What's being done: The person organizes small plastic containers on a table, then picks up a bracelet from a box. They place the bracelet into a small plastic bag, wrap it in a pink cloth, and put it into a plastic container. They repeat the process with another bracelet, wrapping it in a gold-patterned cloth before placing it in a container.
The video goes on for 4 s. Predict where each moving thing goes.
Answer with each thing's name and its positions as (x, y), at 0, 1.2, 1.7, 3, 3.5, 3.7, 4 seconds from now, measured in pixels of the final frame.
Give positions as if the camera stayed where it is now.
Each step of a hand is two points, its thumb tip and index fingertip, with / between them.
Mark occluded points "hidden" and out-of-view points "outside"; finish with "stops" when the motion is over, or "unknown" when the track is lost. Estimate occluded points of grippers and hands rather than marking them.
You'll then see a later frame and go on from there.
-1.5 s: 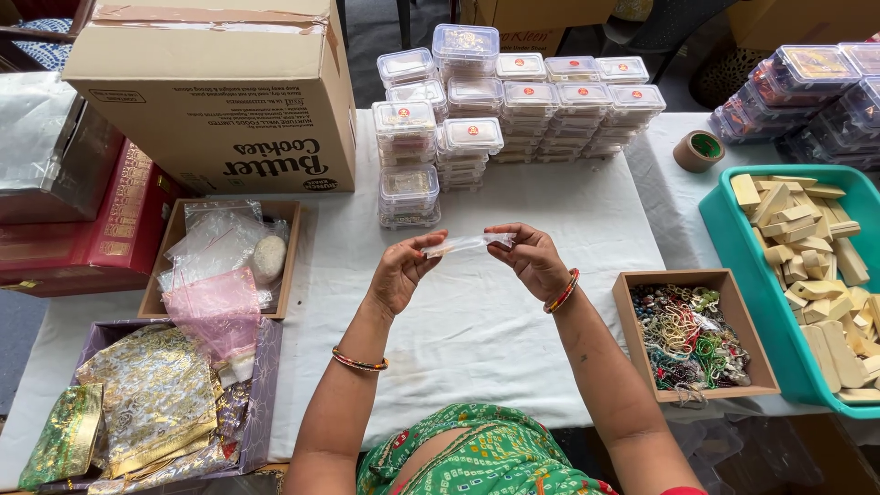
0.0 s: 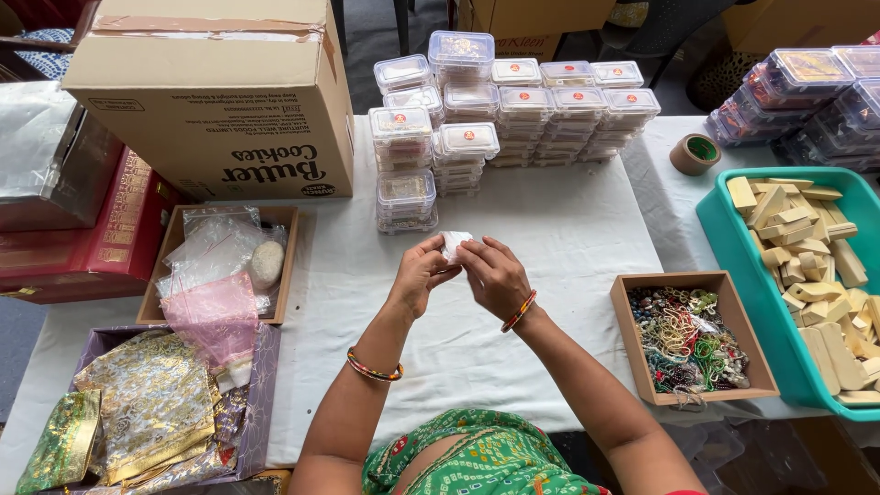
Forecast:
small clear plastic zip bag: (455, 246) (463, 263) (484, 281) stops
green and gold patterned pouch: (63, 441) (63, 441) (63, 441) outside (187, 295) (73, 325) (86, 360)
left hand: (447, 255)/(455, 236) (454, 271)/(456, 252) (303, 283)/(297, 271) (24, 414)/(21, 400) (120, 297)/(132, 288) (76, 346)/(49, 336) (124, 380)/(93, 382)
right hand: (463, 264)/(458, 250) (477, 263)/(469, 251) (494, 275)/(494, 268) (500, 283)/(497, 275) stops

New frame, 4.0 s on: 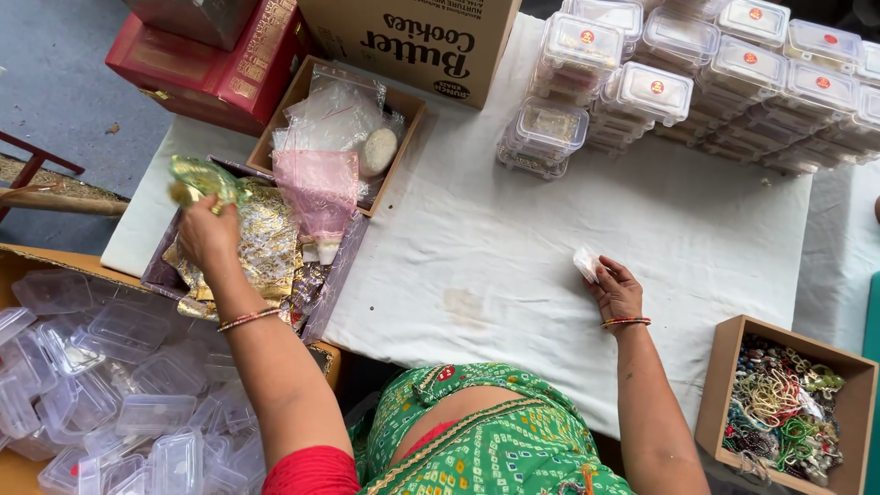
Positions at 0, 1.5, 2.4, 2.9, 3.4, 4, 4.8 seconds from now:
small clear plastic zip bag: (586, 263) (587, 265) (539, 294) (527, 304) (539, 287) (554, 266) (538, 242)
sheer pink drawstring pouch: (318, 197) (547, 213) (554, 223) (551, 233) (546, 233) (549, 233) (542, 226)
green and gold patterned pouch: (206, 183) (242, 223) stops
left hand: (230, 212)/(206, 203) (482, 245)/(508, 229) (526, 259)/(528, 257) (530, 260)/(531, 258) (523, 249)/(528, 248) (535, 277)/(552, 258) (519, 288)/(541, 268)
right hand: (601, 268)/(600, 258) (602, 270)/(601, 259) (554, 292)/(560, 275) (539, 297)/(535, 282) (546, 283)/(543, 274) (550, 269)/(557, 271) (527, 285)/(535, 265)

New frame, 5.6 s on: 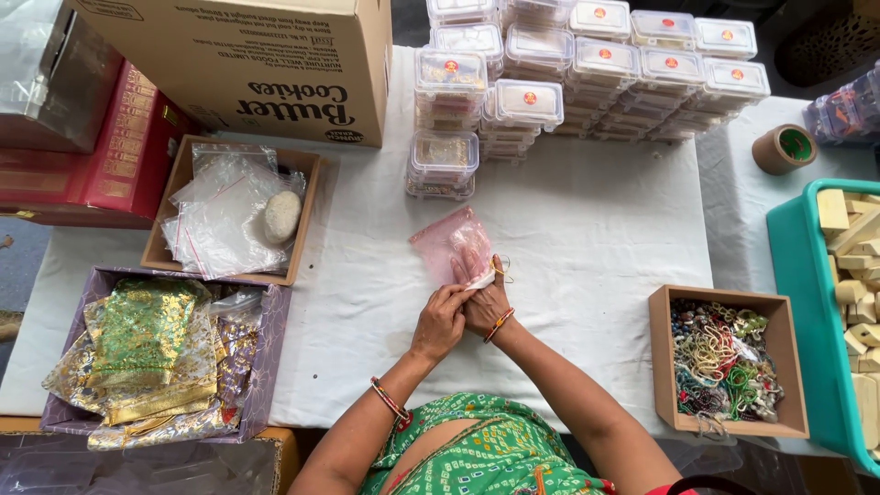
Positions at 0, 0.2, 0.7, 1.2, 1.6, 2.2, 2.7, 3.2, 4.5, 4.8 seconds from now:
sheer pink drawstring pouch: (454, 250) (455, 250) (455, 250) (455, 255) (441, 260) (465, 294) (463, 301) (466, 302) (463, 315) (471, 311)
left hand: (456, 313)/(471, 289) (454, 311)/(468, 289) (454, 310)/(465, 294) (455, 308)/(453, 293) (445, 304)/(418, 271) (446, 305)/(429, 289) (438, 313)/(430, 285) (445, 313)/(430, 286) (436, 322)/(438, 292) (430, 315)/(432, 313)
right hand: (451, 300)/(453, 259) (449, 295)/(451, 255) (453, 293)/(459, 255) (468, 300)/(466, 282) (477, 258)/(472, 248) (510, 287)/(514, 278) (508, 278)/(519, 242) (505, 278)/(500, 270) (497, 288)/(497, 281) (513, 308)/(511, 301)

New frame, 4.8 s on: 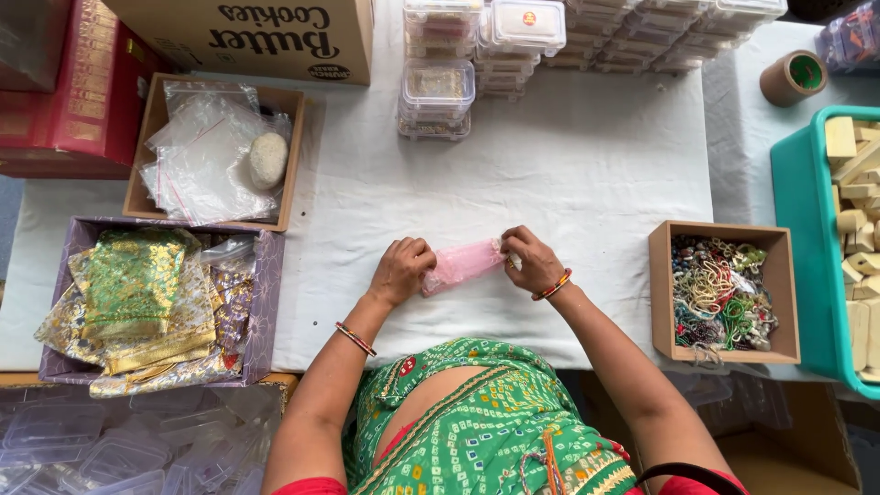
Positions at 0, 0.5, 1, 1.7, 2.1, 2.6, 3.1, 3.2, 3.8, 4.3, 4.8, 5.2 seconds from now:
sheer pink drawstring pouch: (465, 263) (463, 272) (468, 278) (479, 219) (481, 217) (507, 244) (506, 249) (508, 251) (501, 248) (497, 238) (502, 235) (484, 231)
left hand: (424, 269)/(426, 267) (433, 289)/(432, 281) (432, 293)/(439, 288) (480, 241)/(466, 199) (483, 233)/(466, 194) (495, 297)/(508, 229) (500, 290)/(494, 209) (504, 294)/(498, 207) (501, 285)/(506, 214) (497, 274)/(504, 226) (496, 276)/(503, 239) (492, 253)/(486, 215)
right hand: (507, 258)/(505, 250) (491, 271)/(493, 256) (495, 267)/(502, 256) (508, 219)/(502, 209) (491, 239)/(488, 229) (521, 199)/(526, 190) (517, 216)/(514, 202) (521, 210)/(518, 200) (521, 210)/(513, 195) (502, 217)/(499, 190) (503, 205)/(506, 197) (491, 218)/(500, 211)

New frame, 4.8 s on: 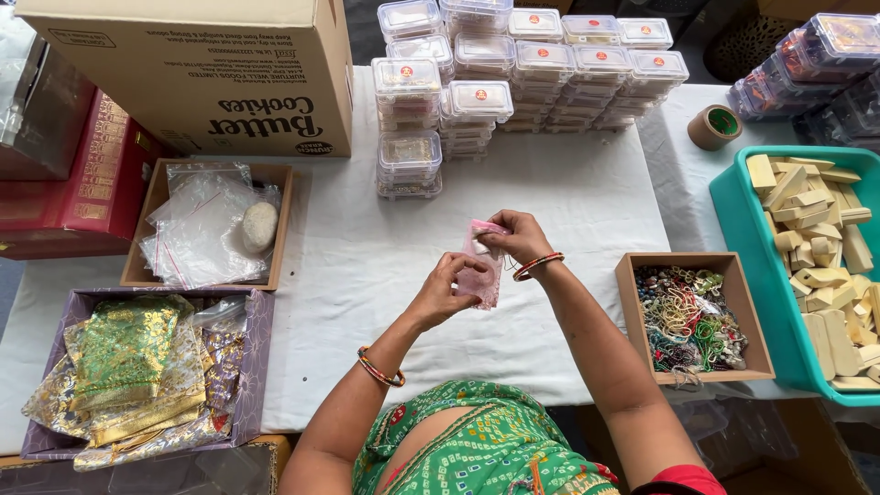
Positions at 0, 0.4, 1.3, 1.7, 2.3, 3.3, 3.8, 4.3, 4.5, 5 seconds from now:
sheer pink drawstring pouch: (481, 264) (464, 261) (465, 259) (464, 263) (455, 263) (440, 270) (442, 282) (441, 280) (438, 281) (456, 276)
left hand: (478, 303)/(482, 268) (474, 281)/(466, 247) (464, 270)/(439, 235) (473, 284)/(467, 244) (461, 264)/(445, 248) (438, 286)/(441, 266) (449, 288)/(447, 269) (450, 287)/(450, 269) (452, 285)/(450, 269) (452, 279)/(453, 274)
right hand: (480, 237)/(483, 230) (469, 248)/(476, 241) (465, 287)/(465, 275) (482, 267)/(476, 258) (488, 261)/(489, 253) (435, 287)/(433, 282) (457, 289)/(441, 275) (453, 297)/(449, 270) (451, 303)/(442, 277) (468, 280)/(467, 257)

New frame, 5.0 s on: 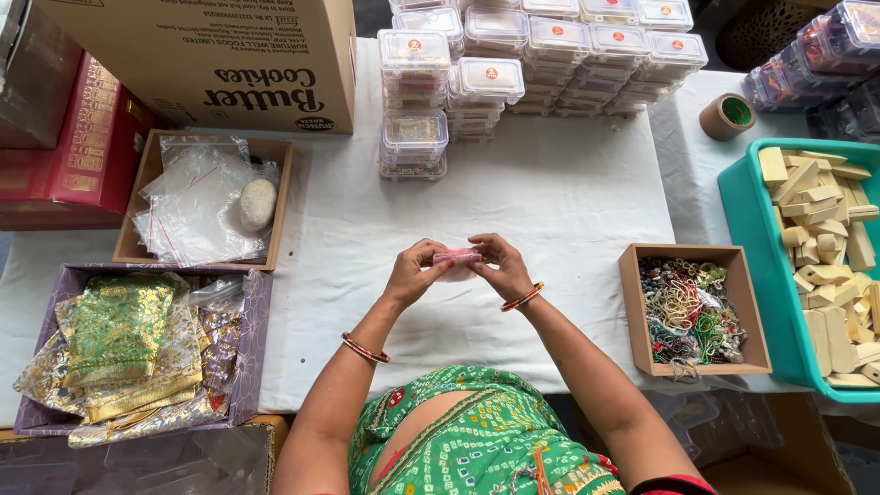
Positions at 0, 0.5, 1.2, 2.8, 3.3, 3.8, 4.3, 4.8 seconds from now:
sheer pink drawstring pouch: (457, 261) (460, 267) (462, 257) (502, 259) (504, 264) (474, 284) (472, 282) (482, 281)
clear plastic container with red sticker: hidden hidden hidden hidden (420, 251) (442, 246) (447, 246) (447, 260)
left hand: (453, 264)/(454, 258) (455, 256)/(459, 258) (462, 256)/(453, 227) unknown
right hand: (468, 266)/(468, 242) (468, 258)/(470, 261) (472, 253)/(469, 246) (514, 256)/(517, 257) (514, 257)/(517, 259) (480, 269)/(485, 267) (473, 268)/(470, 260) (479, 272)/(479, 262)

